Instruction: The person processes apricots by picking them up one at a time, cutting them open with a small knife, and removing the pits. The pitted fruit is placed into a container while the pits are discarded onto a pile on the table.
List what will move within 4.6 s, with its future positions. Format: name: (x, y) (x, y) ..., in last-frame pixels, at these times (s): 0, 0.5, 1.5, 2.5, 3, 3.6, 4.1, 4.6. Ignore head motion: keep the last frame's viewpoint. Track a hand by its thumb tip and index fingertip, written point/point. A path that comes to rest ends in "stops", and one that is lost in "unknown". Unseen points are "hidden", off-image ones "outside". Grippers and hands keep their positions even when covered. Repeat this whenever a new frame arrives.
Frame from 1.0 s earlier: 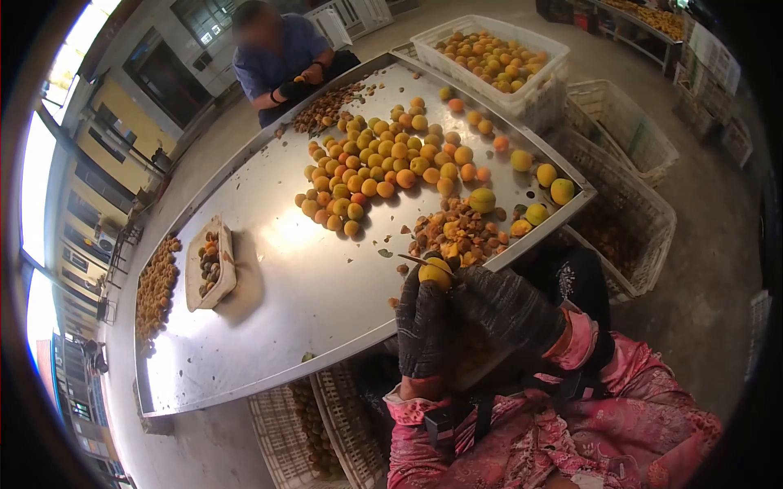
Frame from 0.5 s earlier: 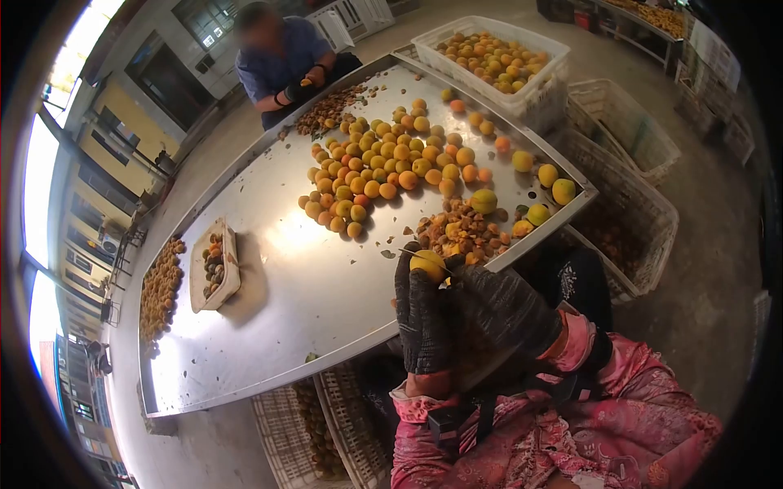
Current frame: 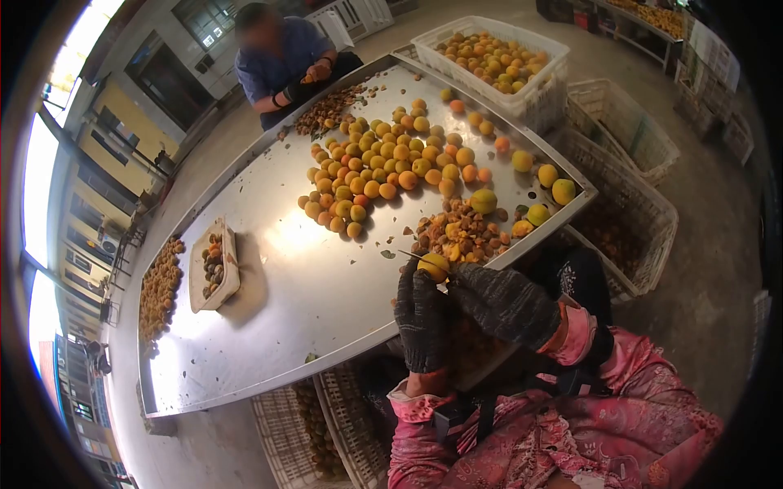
small knife with red handle: (429, 263) (425, 261) (415, 258) (412, 261) (412, 263) (421, 265) (423, 277) (420, 268)
yellow-orange apricot: (433, 268) (424, 266) (418, 267) (412, 274) (411, 272) (432, 288) (448, 301) (443, 297)
left hand: (425, 275)/(427, 257) (415, 272)/(433, 270) (417, 275)/(406, 253) (412, 276)/(418, 269) (417, 275)/(416, 265) (437, 295)/(444, 283) (426, 298)/(446, 287) (427, 297)/(440, 290)
right hand: (470, 304)/(458, 287) (467, 306)/(450, 279) (465, 303)/(439, 284) (462, 308)/(436, 292) (447, 301)/(433, 288) (448, 303)/(434, 272) (449, 321)/(433, 276) (445, 316)/(437, 280)

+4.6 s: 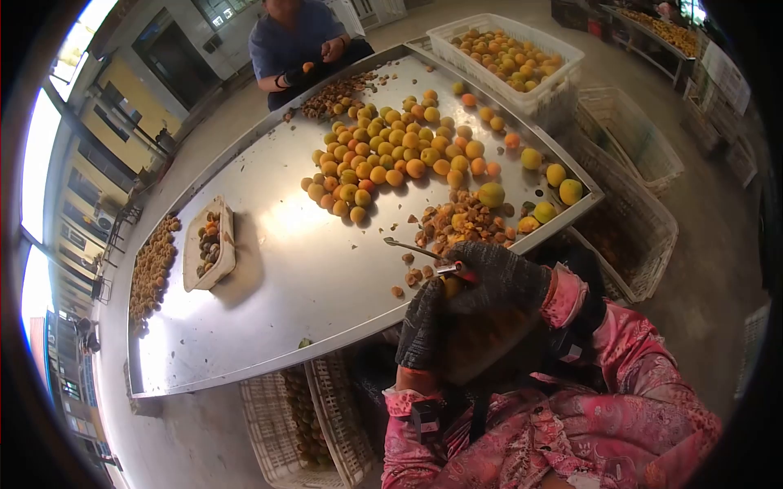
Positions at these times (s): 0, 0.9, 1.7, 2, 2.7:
small knife with red handle: (429, 254) (436, 281) stops
yellow-orange apricot: (450, 286) (421, 284) (430, 286) stops
left hand: (433, 285)/(446, 279) (407, 293)/(432, 284) (421, 290)/(430, 284) (411, 293)/(424, 284) (435, 286)/(440, 281)
right hand: (453, 304)/(445, 268) (466, 316)/(467, 293) (478, 319)/(464, 304) (475, 324)/(463, 304) (478, 317)/(463, 298)

